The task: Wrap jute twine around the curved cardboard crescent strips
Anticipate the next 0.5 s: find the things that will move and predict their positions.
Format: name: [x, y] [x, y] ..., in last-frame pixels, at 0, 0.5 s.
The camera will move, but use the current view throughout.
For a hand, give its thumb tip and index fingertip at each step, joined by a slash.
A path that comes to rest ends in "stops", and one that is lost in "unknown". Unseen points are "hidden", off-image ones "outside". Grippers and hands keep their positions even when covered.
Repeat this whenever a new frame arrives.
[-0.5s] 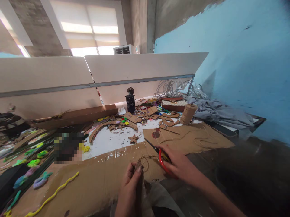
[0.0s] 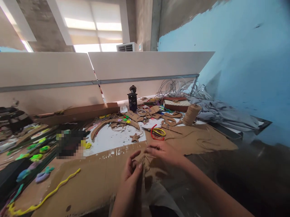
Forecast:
twine-covered cardboard crescent: [143, 172] [139, 165]
left hand: [143, 161]/[139, 152] [142, 175]/[141, 171]
right hand: [146, 149]/[146, 153] [154, 144]/[155, 151]

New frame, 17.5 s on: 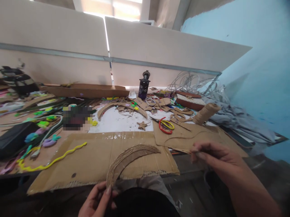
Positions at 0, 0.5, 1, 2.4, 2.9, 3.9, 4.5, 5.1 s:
twine-covered cardboard crescent: hidden [125, 158] [117, 167] [115, 170] [116, 169] [124, 161] [126, 160] [126, 160]
right hand: [196, 152]/[192, 152] [119, 177]/[120, 182] [118, 176]/[116, 183] [115, 177]/[115, 183] [116, 176]/[114, 184] [127, 183]/[112, 189] [125, 185]/[113, 188] [129, 182]/[116, 182]

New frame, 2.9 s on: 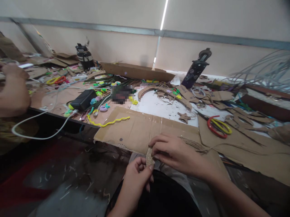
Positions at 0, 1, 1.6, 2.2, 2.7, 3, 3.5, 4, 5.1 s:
twine-covered cardboard crescent: [155, 146] [165, 143] [166, 143] [166, 142] [166, 143] [166, 142] [166, 142] [167, 142] [170, 143]
left hand: [158, 163]/[151, 167] [155, 163]/[150, 167] [154, 161]/[152, 166] [155, 158]/[150, 165] [155, 159]/[150, 166] [155, 158]/[150, 166] [155, 159]/[150, 166] [155, 159]/[150, 166] [167, 156]/[160, 164]
right hand: [156, 153]/[154, 158] [167, 163]/[154, 162] [164, 164]/[152, 161] [169, 164]/[156, 158] [169, 164]/[156, 157] [170, 165]/[156, 157] [169, 163]/[155, 157] [170, 164]/[155, 156] [183, 158]/[171, 144]

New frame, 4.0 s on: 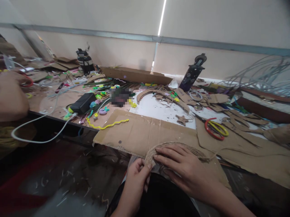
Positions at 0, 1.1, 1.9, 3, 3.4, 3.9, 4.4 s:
twine-covered cardboard crescent: [165, 145] [168, 146] [175, 140] [179, 140] stops
left hand: [153, 161]/[149, 169] [166, 159]/[159, 167] [165, 149]/[173, 144] [167, 148]/[172, 144] [168, 146]/[174, 144] [167, 146]/[173, 144] [170, 148]/[177, 144]
right hand: [169, 166]/[154, 159] [182, 160]/[169, 146] [185, 155]/[177, 143] [192, 147]/[184, 138] [195, 150]/[195, 151] [195, 146]/[193, 149] [193, 141]/[192, 145]

